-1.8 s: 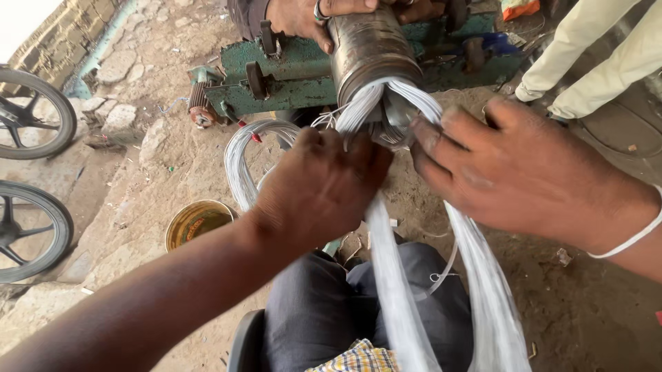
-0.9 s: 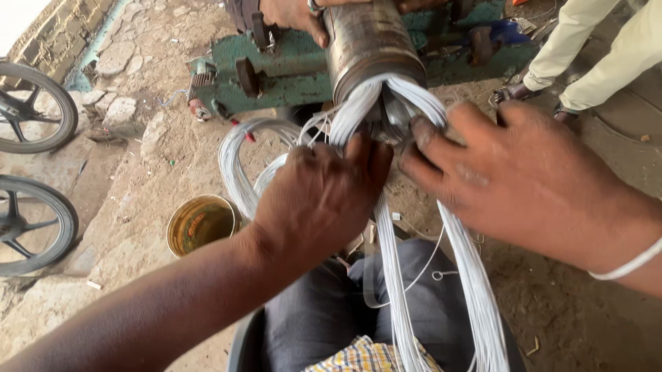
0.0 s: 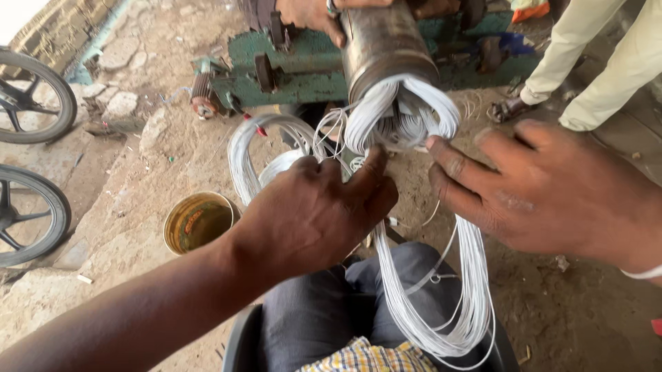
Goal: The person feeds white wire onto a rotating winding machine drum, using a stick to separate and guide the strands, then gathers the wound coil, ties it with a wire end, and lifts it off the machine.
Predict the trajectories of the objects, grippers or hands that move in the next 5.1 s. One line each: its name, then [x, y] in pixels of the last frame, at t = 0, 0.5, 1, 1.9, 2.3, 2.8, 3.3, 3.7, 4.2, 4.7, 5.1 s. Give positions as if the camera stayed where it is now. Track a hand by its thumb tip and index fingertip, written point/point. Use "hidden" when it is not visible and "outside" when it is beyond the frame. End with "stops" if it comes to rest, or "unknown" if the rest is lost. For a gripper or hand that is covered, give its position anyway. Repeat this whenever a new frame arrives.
white wire coil: [424, 191] [419, 195] [406, 167] [412, 146] [403, 120] [407, 116] [404, 102] [397, 108] [413, 103] [405, 109] [401, 110]
left hand: [373, 203]/[376, 174] [372, 195]/[381, 157] [367, 175]/[360, 149] [374, 192]/[396, 144] [385, 187]/[390, 136] [389, 194]/[397, 151] [382, 169]/[390, 132] [390, 171]/[390, 135] [404, 160]/[389, 142] [392, 163]/[384, 147] [387, 175]/[390, 139]
right hand: [479, 188]/[434, 164] [482, 175]/[436, 159] [484, 159]/[422, 131] [506, 189]/[450, 162] [463, 163]/[434, 130] [455, 193]/[440, 158] [444, 157]/[439, 133] [433, 169]/[430, 136] [446, 162]/[432, 127] [423, 152]/[429, 134] [442, 166]/[424, 140]

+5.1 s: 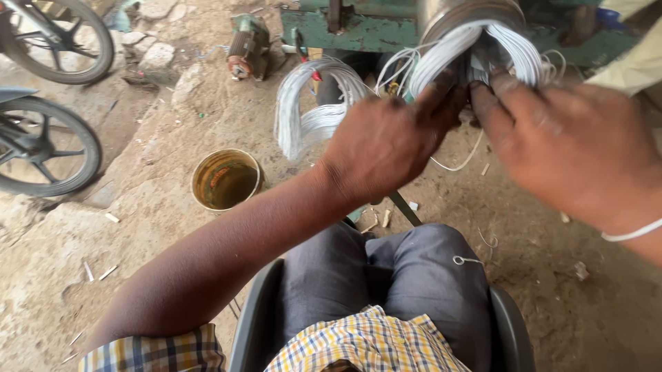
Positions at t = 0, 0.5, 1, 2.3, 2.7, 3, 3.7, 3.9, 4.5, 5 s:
white wire coil: [478, 57] [480, 61] [477, 59] [478, 53] [471, 59] [454, 52] hidden hidden hidden hidden
left hand: [448, 126]/[457, 89] [473, 124]/[461, 106] [459, 130]/[464, 94] [445, 115]/[454, 99] [430, 123]/[446, 98] [428, 129]/[445, 116] [364, 189]/[378, 179] [302, 203]/[297, 196] [293, 224]/[286, 232] [284, 217]/[280, 222]
right hand: [509, 122]/[495, 92] [515, 119]/[510, 93] [504, 98]/[505, 96] [480, 110]/[487, 94] [473, 135]/[495, 106] [489, 103]/[489, 100] [505, 218]/[511, 200] [458, 240]/[459, 230] [437, 248]/[436, 238] [437, 250]/[437, 240]

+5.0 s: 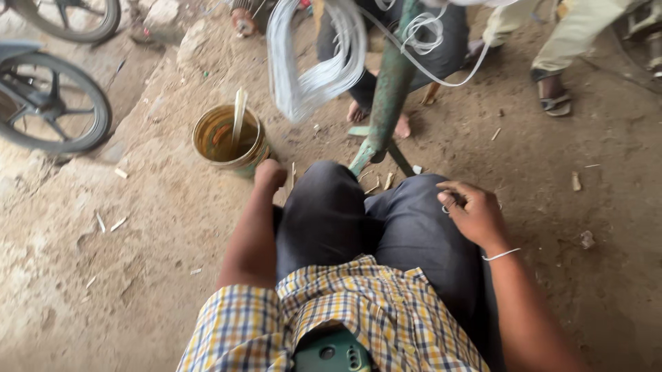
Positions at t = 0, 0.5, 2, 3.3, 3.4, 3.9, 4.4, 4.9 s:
thin wooden stick: hidden [252, 147] [571, 137] [511, 151] [518, 149] [539, 149] [544, 154] [558, 174]
left hand: [287, 167]/[283, 173] [187, 39]/[177, 23] [411, 4]/outside [409, 16]/outside [394, 17]/outside [391, 10]/outside [396, 21]/outside [408, 13]/outside
right hand: [440, 197]/[441, 187] [381, 230]/[374, 202] [525, 18]/outside [473, 29]/outside [475, 23]/outside [472, 23]/outside [461, 30]/[464, 4] [465, 14]/outside

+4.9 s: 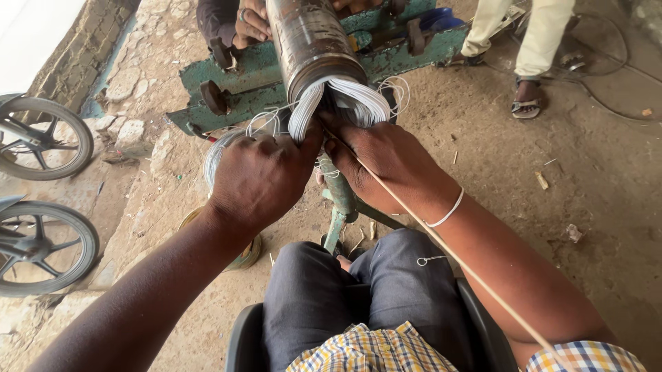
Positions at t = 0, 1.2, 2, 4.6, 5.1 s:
thin wooden stick: [440, 242] [372, 264] [353, 290] [308, 197] [293, 197]
left hand: [296, 149]/[314, 115] [348, 9]/[351, 36] [329, 12]/[353, 39] unknown
right hand: [331, 147]/[325, 119] [309, 149]/[321, 113] [315, 168]/[323, 135] [312, 138]/[309, 113] [305, 142]/[306, 127]

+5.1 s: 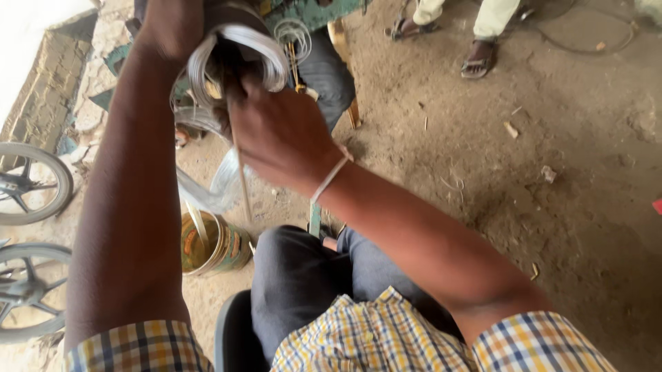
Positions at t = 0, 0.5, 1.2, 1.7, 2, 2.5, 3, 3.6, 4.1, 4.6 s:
white wire coil: [238, 60] [238, 60] [238, 60] [238, 60] [238, 60] [238, 60] [238, 60] [275, 27] [278, 23] [271, 29]
thin wooden stick: [240, 165] [259, 138] [293, 91] [306, 74] [310, 1] [293, 97] [364, 79] [406, 93] [321, 96] [320, 104]
right hand: [239, 109]/[239, 95] [238, 103]/[243, 84] [240, 62]/outside [247, 54]/outside [263, 46]/outside [267, 85]/[258, 72] [372, 61]/[363, 59] [388, 108]/[390, 80] [315, 100]/[296, 75] [314, 113]/[294, 81]

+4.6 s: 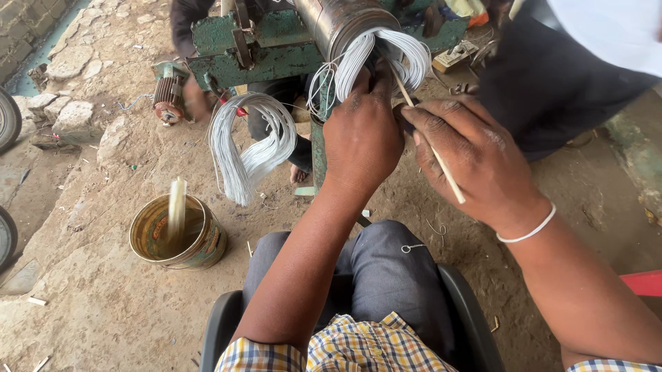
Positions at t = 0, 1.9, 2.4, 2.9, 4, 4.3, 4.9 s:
white wire coil: [383, 57] hidden hidden [375, 83] [380, 78] stops
left hand: [393, 109]/[381, 60] [388, 114]/[371, 91] [392, 116]/[368, 97] [390, 117]/[369, 75] [358, 67]/[354, 51] [352, 69]/[332, 59] unknown

